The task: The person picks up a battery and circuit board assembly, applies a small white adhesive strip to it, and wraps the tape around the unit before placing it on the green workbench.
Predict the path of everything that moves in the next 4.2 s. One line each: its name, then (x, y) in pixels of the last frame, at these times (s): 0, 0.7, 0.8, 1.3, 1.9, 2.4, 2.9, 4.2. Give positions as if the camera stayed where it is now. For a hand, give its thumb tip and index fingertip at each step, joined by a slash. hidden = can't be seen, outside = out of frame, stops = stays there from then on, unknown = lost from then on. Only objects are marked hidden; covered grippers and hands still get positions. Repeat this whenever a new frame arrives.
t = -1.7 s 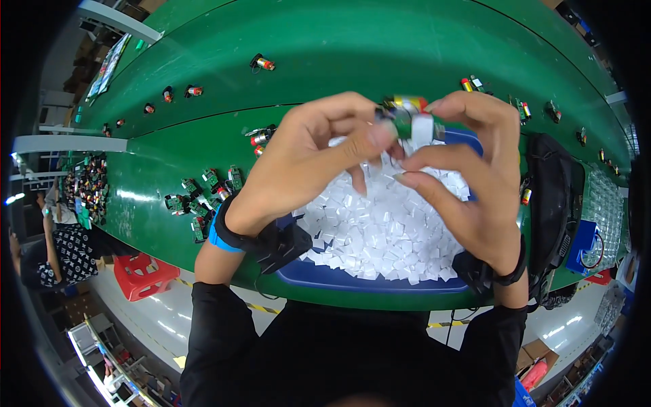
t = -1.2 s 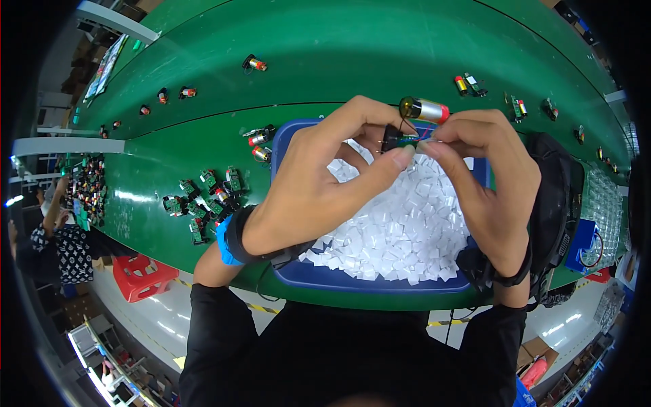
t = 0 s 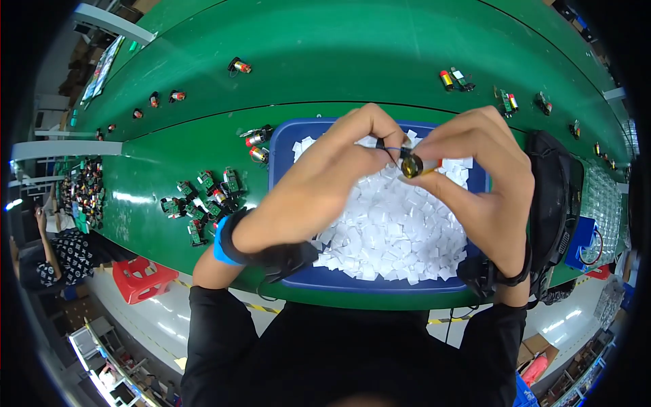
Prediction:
battery and circuit board assembly: (407, 160) (392, 152) (393, 154) (403, 144) (412, 144) (400, 138) (332, 73) (264, 75)
battery and circuit board assembly: (456, 80) (456, 80) (456, 80) (456, 80) (456, 80) (456, 80) (456, 80) (392, 118)
left hand: (375, 149)/(391, 149) (390, 178)/(401, 141) (392, 182)/(404, 139) (403, 175)/(410, 119) (399, 170)/(399, 114) (399, 154)/(396, 117) (331, 71)/(315, 58) (382, 128)/(395, 123)
right hand: (421, 177)/(429, 149) (431, 172)/(429, 161) (431, 174)/(428, 163) (441, 175)/(456, 153) (424, 169)/(433, 147) (423, 156)/(412, 135) (426, 53)/(427, 48) (422, 150)/(429, 130)

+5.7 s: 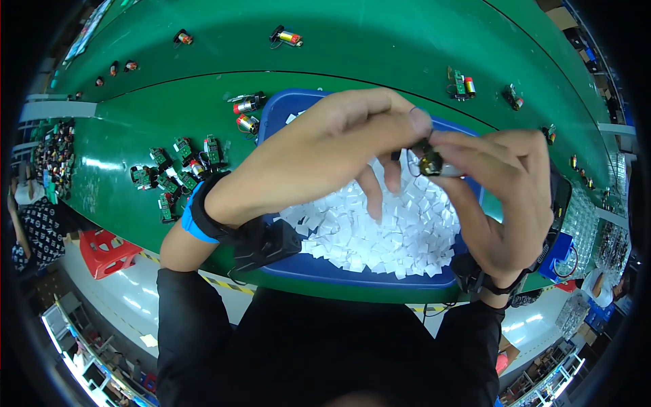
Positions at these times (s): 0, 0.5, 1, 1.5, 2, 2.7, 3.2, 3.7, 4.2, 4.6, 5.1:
battery and circuit board assembly: (431, 158) (422, 138) (441, 119) (451, 141) (426, 124) (329, 19) stops
battery and circuit board assembly: (461, 84) (461, 84) (461, 84) (461, 84) (461, 84) (428, 63) (429, 108) (438, 103) (440, 120) (433, 138) (425, 144)
left hand: (415, 136)/(428, 132) (414, 170)/(428, 128) (426, 146)/(436, 88) (416, 172)/(431, 104) (418, 137)/(418, 96) (384, 50)/(378, 48) (432, 149)/(424, 133) (427, 156)/(422, 109) (409, 140)/(412, 104) (395, 136)/(403, 128) (413, 141)/(427, 129)
right hand: (431, 172)/(449, 159) (444, 155)/(456, 149) (446, 172)/(484, 130) (458, 167)/(484, 133) (454, 139)/(453, 102) (439, 64)/(443, 52) (464, 129)/(473, 92) (456, 138)/(467, 121) (460, 145)/(468, 117) (445, 160)/(462, 139) (439, 170)/(459, 158)

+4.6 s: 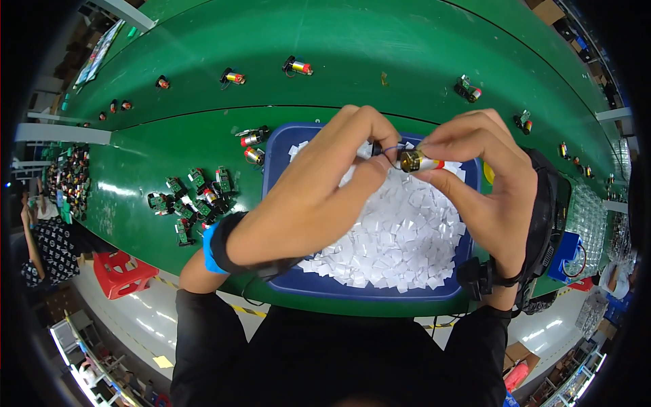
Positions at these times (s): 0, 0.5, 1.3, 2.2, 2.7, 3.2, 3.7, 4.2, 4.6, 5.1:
battery and circuit board assembly: (407, 159) (396, 166) (398, 151) (412, 151) (392, 131) (345, 75) (312, 71) stops
battery and circuit board assembly: (468, 90) (468, 90) (468, 90) (468, 90) (468, 90) (437, 81) (389, 140) (390, 127) (391, 121) (402, 142)
left hand: (377, 160)/(385, 152) (391, 164)/(406, 151) (411, 179)/(413, 141) (395, 172)/(404, 125) (388, 140)/(387, 112) (346, 56)/(326, 33) (386, 115)/(394, 153) (379, 167)/(392, 132) (396, 159)/(393, 137) (383, 164)/(379, 130)
right hand: (426, 177)/(437, 156) (419, 187)/(432, 174) (435, 169)/(436, 159) (428, 173)/(449, 132) (412, 151)/(418, 118) (431, 72)/(441, 69) (419, 173)/(411, 158) (420, 166)/(422, 161) (421, 152)/(426, 139) (448, 145)/(454, 128)

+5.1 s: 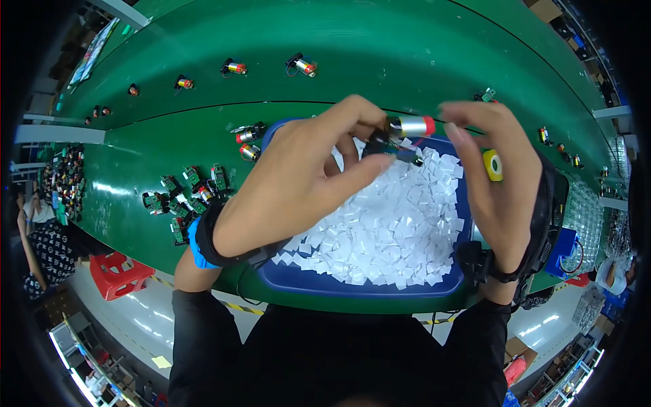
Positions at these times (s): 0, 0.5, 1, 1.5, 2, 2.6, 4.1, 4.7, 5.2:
battery and circuit board assembly: (402, 138) (414, 154) (411, 155) (413, 159) (403, 155) (400, 161) (382, 155) (409, 136) (426, 163)
left hand: (381, 161)/(377, 125) (386, 170)/(388, 142) (377, 172)/(377, 149) (390, 170)/(386, 152) (386, 146)/(389, 157) (384, 160)/(389, 170) (383, 177)/(401, 142) (392, 160)/(403, 111) (393, 184)/(401, 129)
right hand: (448, 141)/(454, 124) (414, 164)/(430, 132) (411, 165)/(424, 132) (417, 173)/(420, 129) (417, 161)/(422, 125) (415, 165)/(415, 135) (418, 176)/(424, 156) (427, 188)/(451, 154) (427, 177)/(424, 157)

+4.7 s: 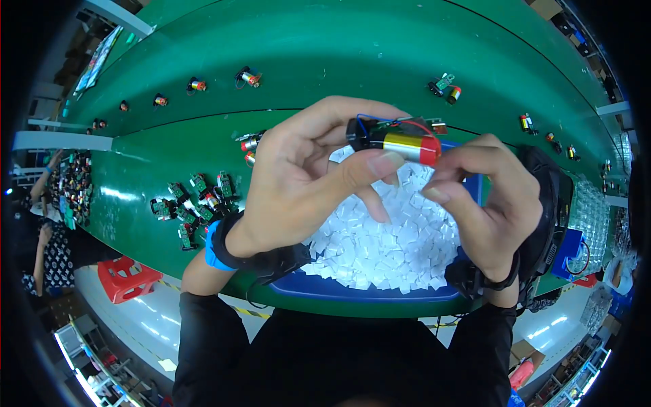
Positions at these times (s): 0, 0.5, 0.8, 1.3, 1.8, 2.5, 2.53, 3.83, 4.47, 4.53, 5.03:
battery and circuit board assembly: (397, 139) (418, 166) (408, 158) (345, 85) (282, 78) stops
battery and circuit board assembly: (445, 88) (445, 88) (445, 88) (445, 88) (396, 142) (425, 128) (426, 130) (418, 159) (409, 180) (405, 185) (391, 167)
left hand: (388, 164)/(399, 114) (392, 188)/(397, 132) (384, 171)/(400, 129) (351, 86)/(340, 83) (389, 133)/(379, 140) (400, 145)/(409, 161) (399, 146)/(409, 163) (386, 163)/(389, 154) (377, 180)/(388, 173) (375, 185)/(385, 181) (379, 142)/(395, 138)
right hand: (426, 191)/(450, 156) (425, 180)/(422, 160) (419, 167)/(407, 160) (436, 70)/(441, 56) (429, 166)/(430, 154) (437, 185)/(433, 162) (437, 184)/(433, 161) (445, 155)/(447, 132) (419, 192)/(431, 167) (417, 199)/(429, 172) (411, 195)/(413, 172)

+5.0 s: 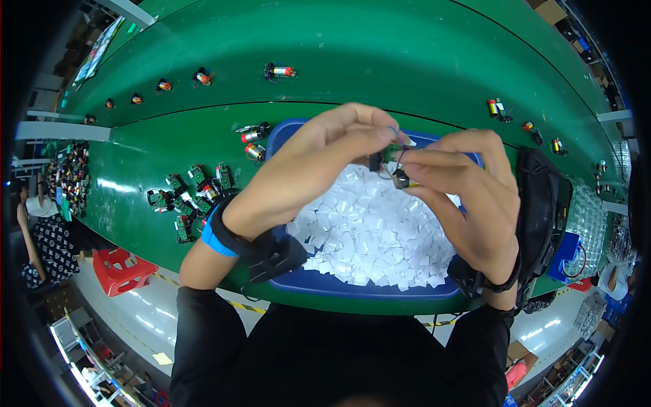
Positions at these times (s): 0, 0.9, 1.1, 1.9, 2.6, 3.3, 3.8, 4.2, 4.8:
battery and circuit board assembly: (395, 166) (417, 150) (422, 150) (427, 157) (277, 89) stops
battery and circuit board assembly: (254, 132) (254, 132) (254, 132) (254, 132) (254, 132) (411, 141) (432, 156) (417, 130) (420, 133)
left hand: (382, 140)/(398, 136) (405, 176)/(410, 120) (403, 173)/(409, 112) (402, 178)/(406, 134) (250, 124)/(263, 97) (381, 136)/(388, 135) (396, 167)/(419, 148) (396, 141)/(411, 131) (397, 164)/(401, 136)
right hand: (412, 194)/(416, 171) (437, 189)/(457, 153) (424, 196)/(456, 150) (431, 175)/(441, 132) (425, 182)/(426, 136) (408, 181)/(428, 134) (446, 153)/(442, 114) (446, 173)/(453, 142) (461, 141)/(460, 119)

